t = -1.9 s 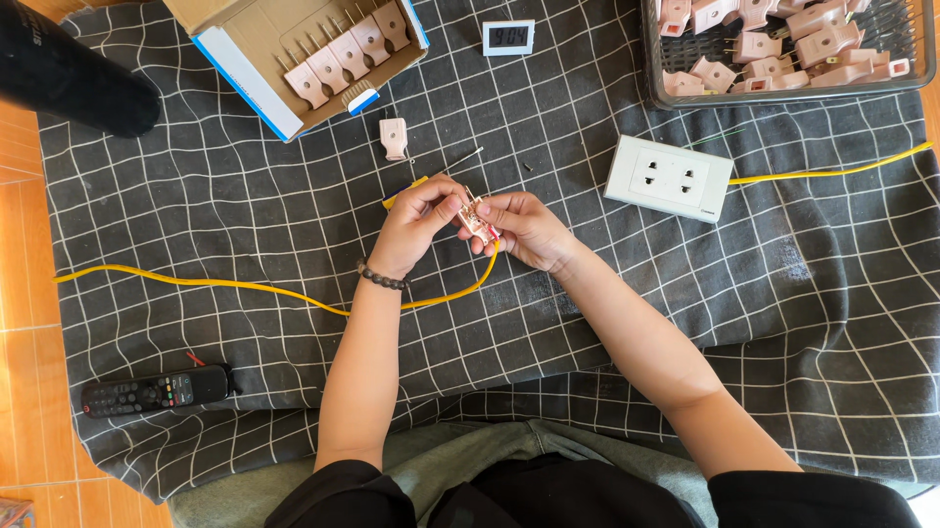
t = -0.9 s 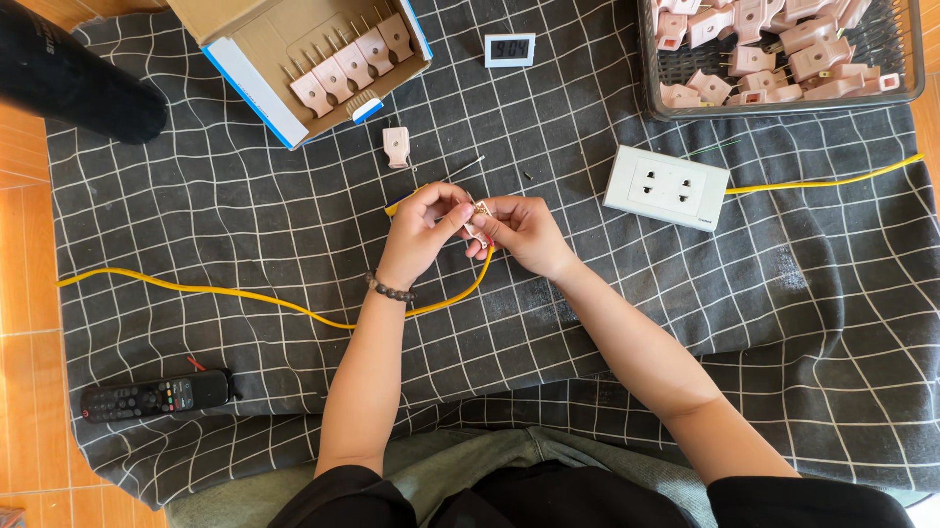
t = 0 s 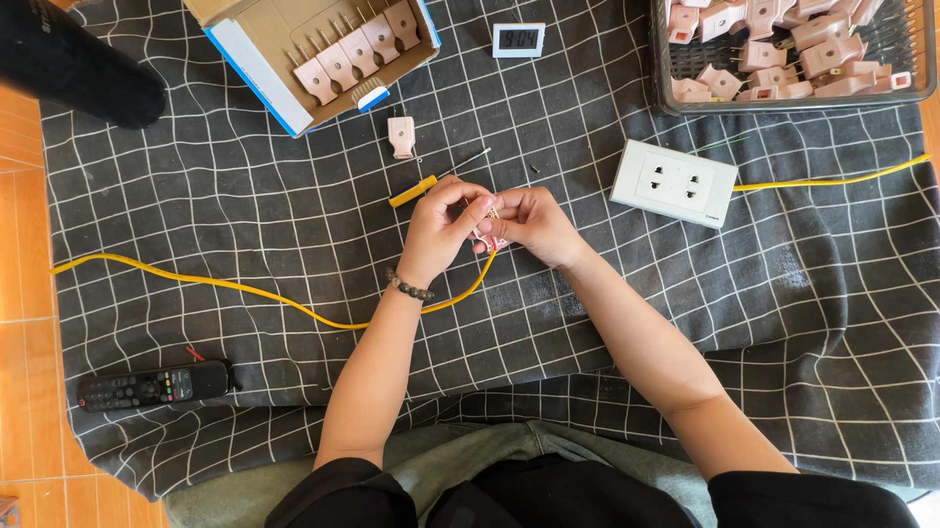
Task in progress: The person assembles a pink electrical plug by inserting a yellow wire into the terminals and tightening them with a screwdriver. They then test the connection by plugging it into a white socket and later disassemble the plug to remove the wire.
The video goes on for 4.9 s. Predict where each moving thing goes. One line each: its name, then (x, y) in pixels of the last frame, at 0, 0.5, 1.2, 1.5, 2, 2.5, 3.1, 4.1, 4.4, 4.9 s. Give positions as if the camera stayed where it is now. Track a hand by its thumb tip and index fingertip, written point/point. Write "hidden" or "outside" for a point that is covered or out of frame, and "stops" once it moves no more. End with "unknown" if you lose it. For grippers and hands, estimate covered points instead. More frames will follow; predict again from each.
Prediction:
pink plug body with prongs: (488, 221) (500, 199) (504, 193) (504, 192) (508, 191) (514, 182) (513, 182) (482, 215) (492, 205) (493, 207)
yellow wire: (275, 296) (279, 293) (278, 291) (278, 292) (279, 293) (283, 282) (285, 278) (276, 301) stops
left hand: (489, 198)/(492, 194) (503, 214)/(490, 176) (494, 206)/(488, 201) (493, 205)/(487, 206) (484, 201)/(479, 206) (502, 198)/(488, 198) (501, 204)/(483, 197) (465, 225)/(467, 182) (486, 231)/(478, 201) (489, 226)/(490, 205)
right hand: (475, 227)/(472, 221) (495, 191)/(495, 195) (498, 186)/(499, 190) (495, 190)/(497, 187) (493, 182)/(494, 185) (508, 171)/(505, 170) (505, 174)/(506, 172) (469, 214)/(467, 205) (480, 205)/(481, 199) (483, 207)/(480, 196)

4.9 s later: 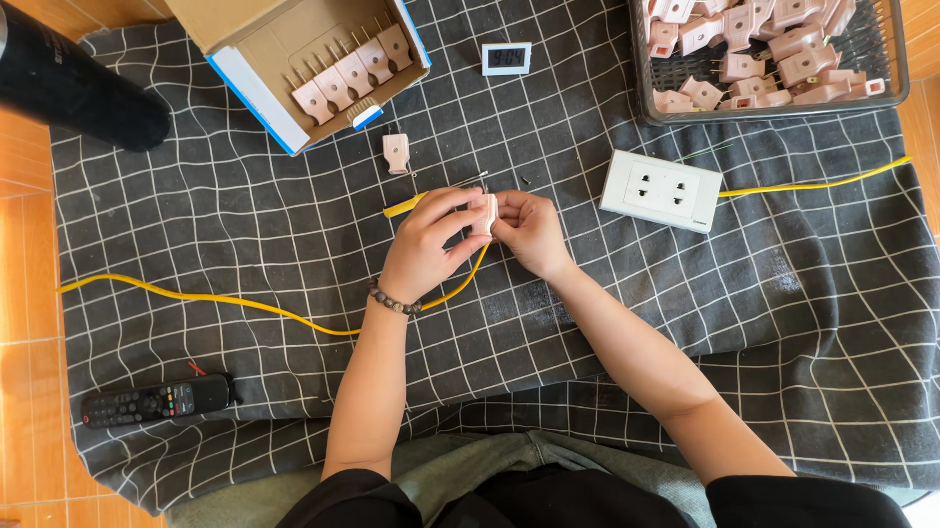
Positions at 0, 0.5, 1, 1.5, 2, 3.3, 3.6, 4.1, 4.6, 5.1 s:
pink plug body with prongs: (491, 216) (491, 213) (485, 208) (488, 208) (476, 224) (465, 267) (466, 249) (478, 205) stops
pink plug cover: (483, 216) (483, 215) (479, 209) (480, 208) (476, 229) (468, 270) (468, 252) (478, 206) stops
left hand: (487, 234)/(486, 213) (487, 236)/(487, 213) (472, 232)/(482, 210) (472, 231)/(487, 211) (484, 235)/(488, 195) (527, 182)/(516, 183) (504, 166)/(501, 165) (407, 177)/(413, 165) (480, 213)/(473, 207) (488, 216)/(482, 189)
right hand: (480, 216)/(477, 206) (484, 226)/(476, 199) (475, 244)/(469, 192) (478, 234)/(471, 188) (468, 246)/(462, 208) (471, 291)/(448, 275) (468, 268)/(452, 254) (472, 216)/(467, 205) (471, 217)/(473, 198) (467, 228)/(467, 198)

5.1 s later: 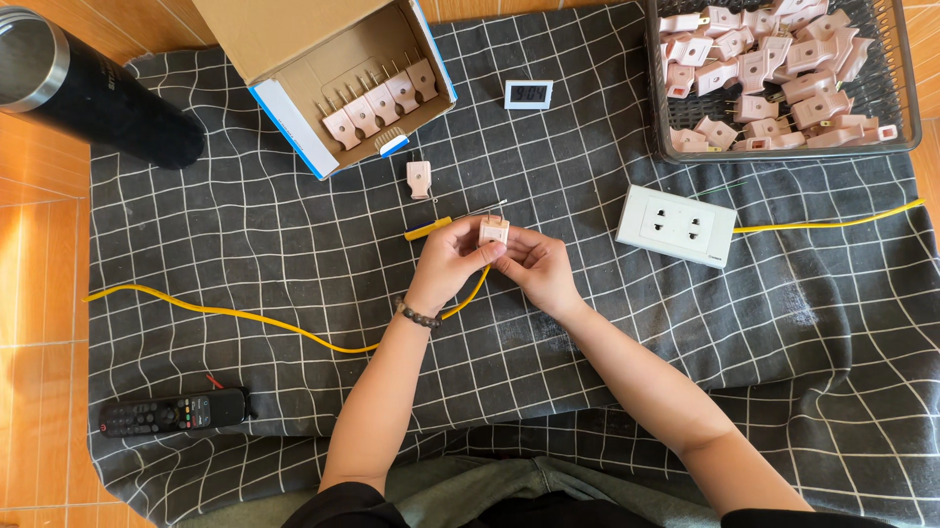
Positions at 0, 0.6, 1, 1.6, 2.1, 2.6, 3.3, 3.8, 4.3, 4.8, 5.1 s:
left hand: (505, 244)/(501, 218) (506, 239)/(503, 223) (501, 232)/(503, 218) (430, 204)/(430, 199) (441, 207)/(437, 202) (442, 202)/(443, 204) (487, 231)/(493, 231) (487, 231)/(496, 232) (492, 234)/(503, 226) (497, 236)/(500, 226) (497, 233)/(494, 223)
right hand: (484, 256)/(486, 226) (486, 253)/(486, 229) (487, 249)/(487, 225) (494, 238)/(493, 226) (496, 235)/(494, 223) (498, 235)/(494, 221) (498, 247)/(496, 213) (496, 249)/(494, 214) (500, 242)/(498, 213) stops

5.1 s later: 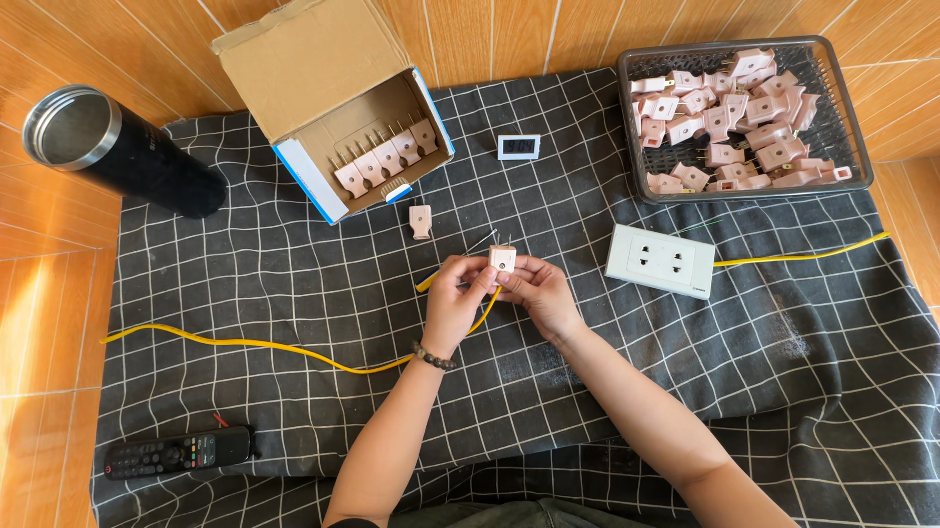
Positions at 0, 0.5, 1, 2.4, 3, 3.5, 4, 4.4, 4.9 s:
pink plug body with prongs: (502, 261) (525, 240) (527, 236) (518, 244) stops
pink plug cover: (502, 261) (527, 241) (527, 237) (515, 246) stops
yellow wire: (308, 352) (312, 322) stops
yellow-handled screwdriver: (444, 270) (450, 265) (446, 259) (463, 274) stops
left hand: (494, 269)/(491, 260) (430, 297)/(427, 258) (442, 268)/(440, 254) (467, 276)/(464, 275) (462, 277)/(466, 251) (460, 273)/(454, 243) (462, 276)/(468, 248) (471, 283)/(491, 266) (460, 276)/(457, 244)
right hand: (496, 272)/(495, 262) (524, 247)/(518, 245) (522, 244)/(521, 237) (506, 258)/(516, 245) stops

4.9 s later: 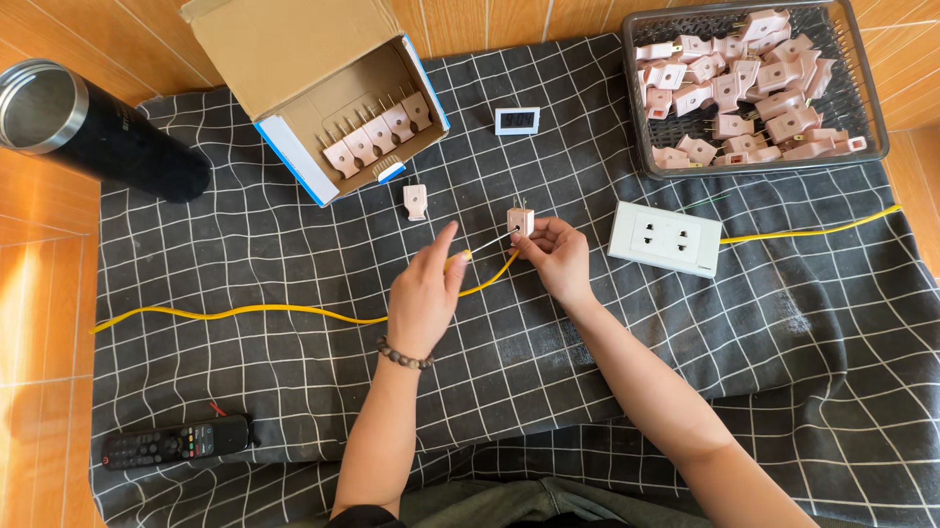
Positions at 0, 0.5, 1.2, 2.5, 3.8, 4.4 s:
pink plug body with prongs: (520, 223) (519, 223) (517, 223) (525, 223) (495, 255) (481, 250)
pink plug cover: (517, 223) (516, 225) (514, 225) (525, 223) (495, 255) (481, 248)
yellow wire: (311, 309) (314, 310) (312, 309) (308, 316) (279, 358) (264, 321)
yellow-handled screwdriver: (466, 255) (460, 255) (465, 253) (419, 235) stops
left hand: (460, 258)/(457, 224) (449, 252)/(452, 221) (456, 254)/(457, 229) (415, 241)/(409, 225) (499, 267)/(495, 235) (468, 252)/(485, 235)
right hand: (508, 236)/(518, 226) (507, 236)/(517, 227) (507, 238)/(514, 230) (529, 223)/(526, 225) (501, 258)/(491, 266) (659, 271)/(670, 202)

